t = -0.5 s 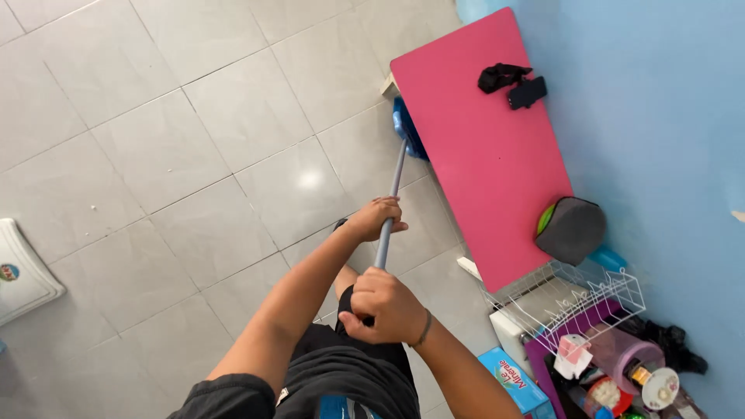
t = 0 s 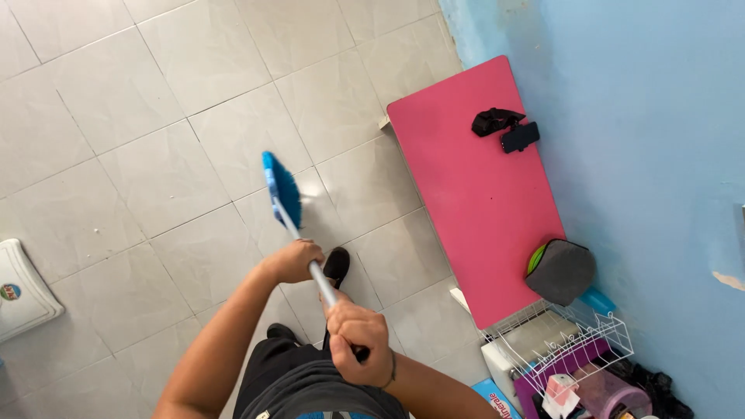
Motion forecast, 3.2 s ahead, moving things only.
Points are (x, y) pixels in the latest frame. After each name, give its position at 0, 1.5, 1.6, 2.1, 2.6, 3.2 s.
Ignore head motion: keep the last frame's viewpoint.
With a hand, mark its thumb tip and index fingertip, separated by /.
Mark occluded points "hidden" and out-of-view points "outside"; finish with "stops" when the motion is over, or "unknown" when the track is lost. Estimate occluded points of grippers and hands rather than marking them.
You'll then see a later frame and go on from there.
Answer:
blue broom with gray handle: (292, 229) outside outside outside outside outside
left hand: (314, 270)/(312, 270) (6, 237)/(18, 252) outside outside outside outside
right hand: (330, 332)/(346, 350) outside outside outside outside outside

